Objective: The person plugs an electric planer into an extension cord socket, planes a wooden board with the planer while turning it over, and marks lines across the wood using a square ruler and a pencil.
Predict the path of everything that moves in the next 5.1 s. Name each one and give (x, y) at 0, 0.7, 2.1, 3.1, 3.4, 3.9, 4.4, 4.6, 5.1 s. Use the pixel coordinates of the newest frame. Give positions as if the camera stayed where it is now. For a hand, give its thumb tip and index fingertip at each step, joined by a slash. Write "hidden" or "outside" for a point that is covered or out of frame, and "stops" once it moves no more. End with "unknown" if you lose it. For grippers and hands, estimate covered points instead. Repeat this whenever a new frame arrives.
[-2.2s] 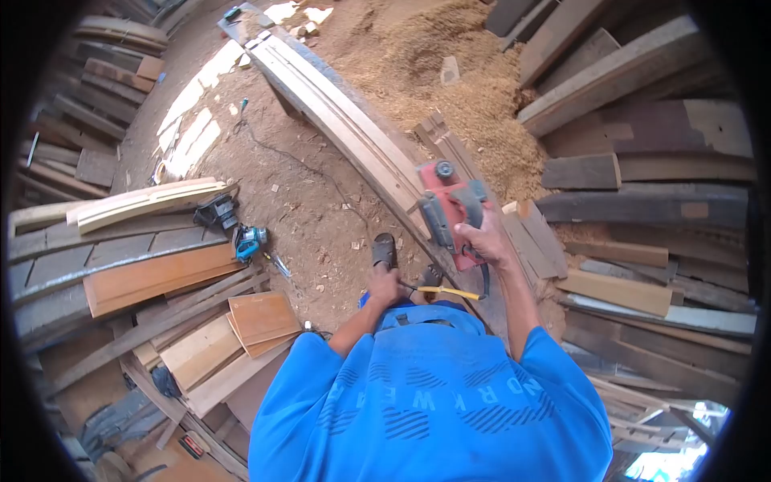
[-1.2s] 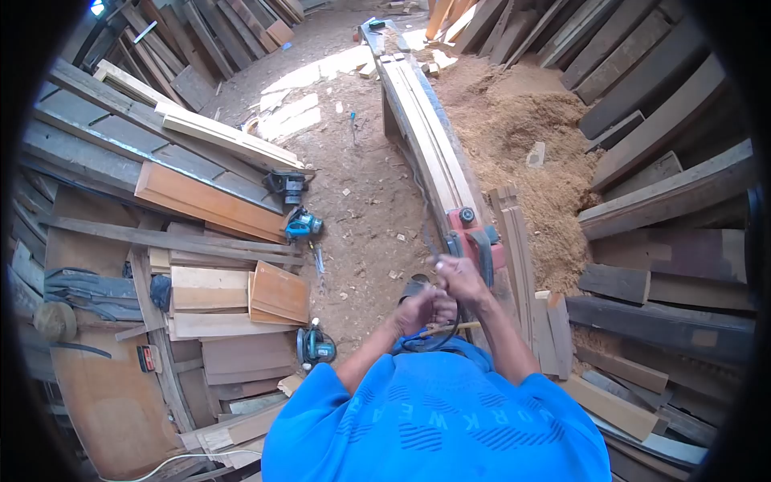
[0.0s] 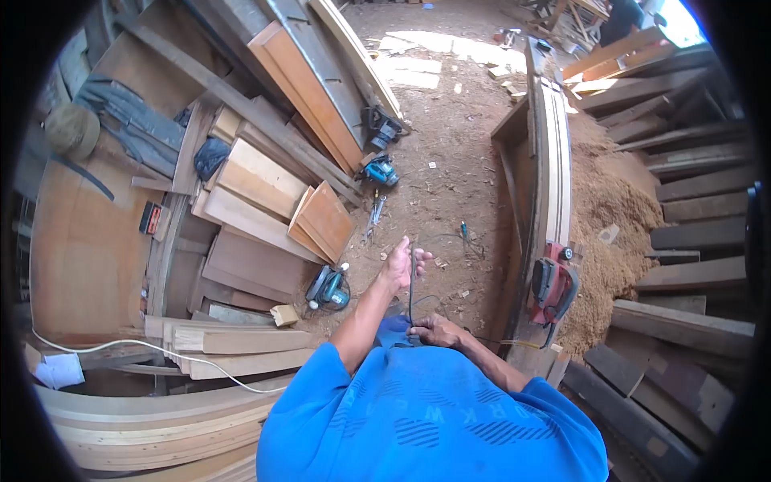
black power cord with blue plug: (412, 283) (450, 246) (340, 280) (296, 303) (274, 357) (251, 294) (275, 305) (318, 338) (299, 281)
white extension socket strip with cord: hidden (364, 386) (364, 386) (355, 388) (314, 389) (330, 384) hidden hidden hidden
left hand: (404, 237)/(423, 249) (364, 324)/(366, 326) (210, 360)/(211, 369) (280, 356)/(290, 357) (169, 329)/(173, 331) (199, 337)/(196, 300) (202, 297)/(217, 304) (125, 291)/(134, 297) (362, 314)/(354, 292)
right hand: (412, 333)/(407, 335) (516, 181)/(510, 183) (321, 246)/(318, 245) (294, 317)/(301, 310) (291, 377)/(290, 367) (242, 315)/(253, 310) (277, 311)/(282, 317) (316, 352)/(315, 350) (244, 221)/(255, 236)

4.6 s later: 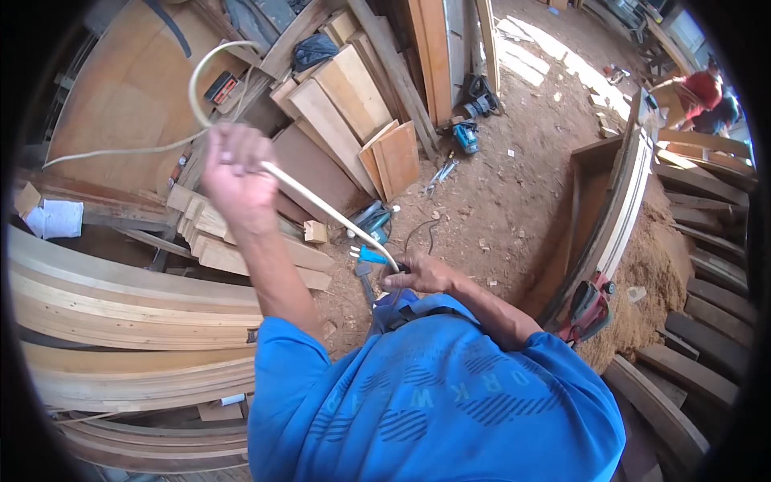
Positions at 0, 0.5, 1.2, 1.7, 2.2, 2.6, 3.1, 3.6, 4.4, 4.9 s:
red electric planer: (588, 308) (588, 308) (588, 308) (588, 308) (588, 308) (588, 308) (588, 308) (587, 305) (576, 346) (572, 367)
black power cord with blue plug: (398, 264) (437, 194) (460, 234) (511, 238) (495, 234) (494, 229) (452, 226) (459, 273) (514, 272) (514, 272)
white extension socket strip with cord: hidden hidden (382, 290) (458, 258) (430, 204) (444, 206) (434, 211) (401, 235) (393, 256) (393, 256)
left hand: (203, 127)/(216, 136) (440, 258)/(438, 234) (448, 125)/(462, 116) (484, 275)/(500, 262) (452, 194)/(476, 196) (479, 198)/(492, 197) (465, 216)/(469, 212) (418, 242)/(409, 228) (543, 332)/(567, 304) (563, 314)/(585, 298)
right hand: (385, 278)/(381, 276) (430, 105)/(432, 126) (477, 220)/(467, 227) (531, 176)/(521, 186) (514, 246)/(515, 228) (510, 240)/(516, 232) (463, 243)/(468, 237) (597, 320)/(613, 327) (602, 356)/(601, 348) (595, 372)/(594, 367)

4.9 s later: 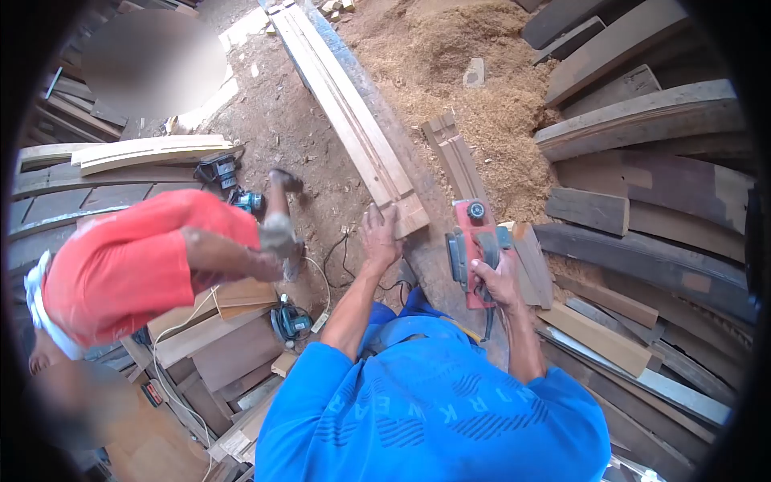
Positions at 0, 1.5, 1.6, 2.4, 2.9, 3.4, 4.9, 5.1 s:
red electric planer: (477, 253) (436, 207) (438, 226) (402, 263) (385, 274) (399, 292) (441, 269) (433, 271)
black power cord with blue plug: (340, 255) (322, 313) (304, 328) (336, 330) (306, 383) (296, 308) (312, 289) (304, 295)
white extension socket strip with cord: (320, 322) (320, 322) (320, 322) (320, 322) (320, 322) (275, 282) (244, 357) (244, 357)
left hand: (400, 238)/(392, 204) (267, 310)/(272, 314) (220, 305)/(228, 307) (345, 364)/(344, 367) (103, 329)/(102, 333) (325, 327)/(323, 321) (284, 328)/(279, 329) (273, 329)/(272, 327)
right hand: (475, 263)/(476, 248) (454, 194)/(457, 205) (454, 205)/(458, 222) (423, 223)/(422, 236) (409, 214)/(403, 219) (425, 238)/(422, 247) (450, 246)/(453, 257) (447, 261)/(449, 265)

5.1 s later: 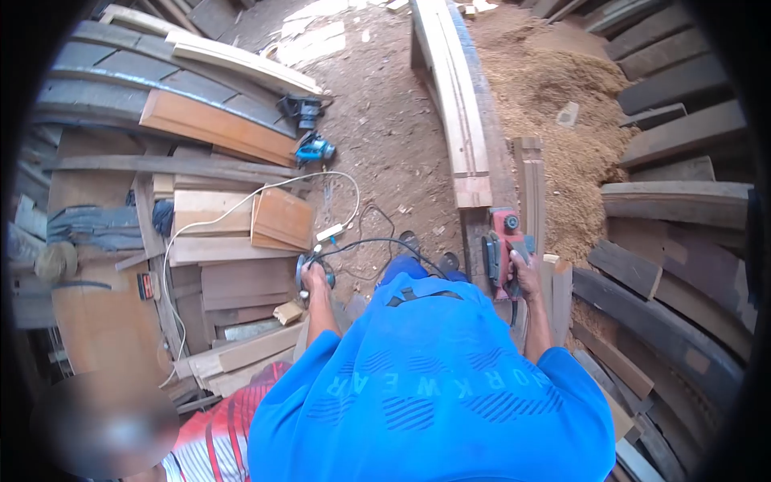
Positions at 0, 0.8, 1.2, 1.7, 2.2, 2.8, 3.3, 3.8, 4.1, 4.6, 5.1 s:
red electric planer: (506, 251) (507, 254) (510, 257) (524, 241) (522, 243) (506, 244) (490, 243) stops
black power cord with blue plug: (355, 243) (420, 231) (389, 233) (409, 236) (381, 265) (368, 222) (344, 207) (306, 217) (354, 220) (276, 223) (281, 205)
white extension socket strip with cord: (329, 233) (329, 233) (329, 233) (329, 233) (329, 233) (329, 233) (329, 233) (329, 233) (329, 233) (295, 226) (279, 222)
left hand: (313, 262)/(313, 260) (411, 248)/(413, 252) (368, 204)/(374, 202) (397, 240)/(402, 243) (356, 224)/(366, 224) (293, 192)/(310, 183) (340, 227)/(372, 231) (315, 228)/(327, 228) (370, 272)/(378, 264) (308, 204)/(301, 190) (249, 207)/(253, 206)
right hand: (512, 252)/(511, 258) (515, 254)/(511, 254) (524, 241)/(515, 245) (541, 225)/(528, 230) (536, 228)/(524, 233) (510, 228)/(508, 231) (360, 212)/(350, 211) (364, 200)/(354, 219) (331, 176)/(321, 183) (227, 231)/(231, 240) (311, 200)/(307, 205)

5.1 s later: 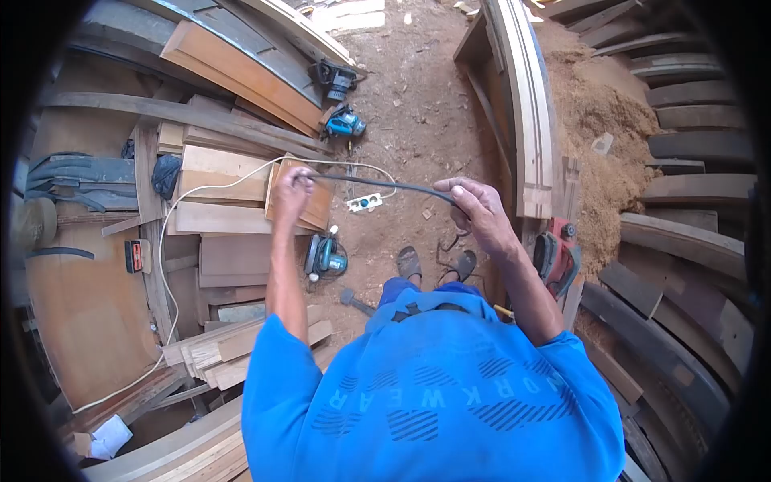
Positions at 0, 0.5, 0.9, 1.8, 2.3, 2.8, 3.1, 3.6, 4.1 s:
red electric planer: (558, 255) (558, 255) (557, 258) (575, 250) (579, 248) (585, 238) (580, 261) (570, 269) (573, 263)
black power cord with blue plug: (379, 183) (351, 225) (393, 237) (437, 236) (437, 236) (477, 243) (401, 276) (444, 190) (355, 184)
white extension socket strip with cord: (365, 202) (330, 232) (339, 229) (360, 231) stops
left hand: (308, 176)/(312, 176) (296, 209)/(300, 205) (326, 226)/(327, 229) (429, 272)/(424, 270) (472, 269)/(468, 257) (493, 295)/(492, 289) (392, 265)/(388, 259) (391, 106)/(402, 101) (359, 214)/(373, 208)
right hand: (452, 189)/(436, 192) (523, 215)/(525, 206) (566, 281)/(575, 278) (596, 242)/(584, 240) (601, 240)/(589, 240) (614, 231)/(599, 227) (597, 241)/(585, 243) (596, 250)/(580, 250) (602, 239)/(586, 242)

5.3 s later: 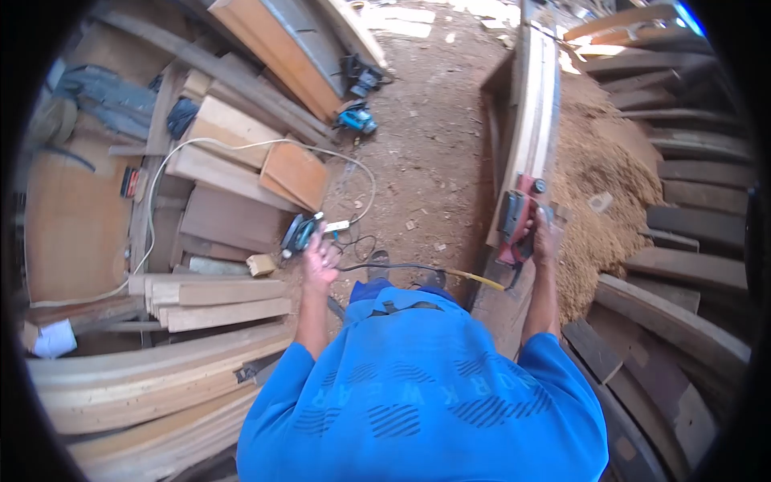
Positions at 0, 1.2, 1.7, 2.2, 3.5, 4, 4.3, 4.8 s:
red electric planer: (522, 219) (517, 218) (517, 218) (517, 218) (528, 232) (541, 272) (535, 291) (521, 296)
black power cord with blue plug: (361, 265) (428, 251) (327, 188) (309, 141) (344, 294) (367, 253) (373, 256) (495, 190)
white extension socket strip with cord: (336, 227) (324, 210) (349, 227) (307, 214) (361, 224) (361, 224) (361, 224) hidden
left hand: (315, 231)/(327, 223) (320, 210)/(326, 213) (324, 219)/(329, 224) (162, 77)/(177, 59) (330, 283)/(332, 289) (346, 263)/(345, 268) (391, 215)/(386, 222) (488, 182)/(497, 189)
right hand: (540, 209)/(534, 212) (443, 248)/(444, 249) (432, 235)/(436, 240) (430, 213)/(430, 215) (554, 221)/(541, 224) (560, 266)/(547, 270) (547, 288)/(536, 292) (530, 293)/(520, 299)

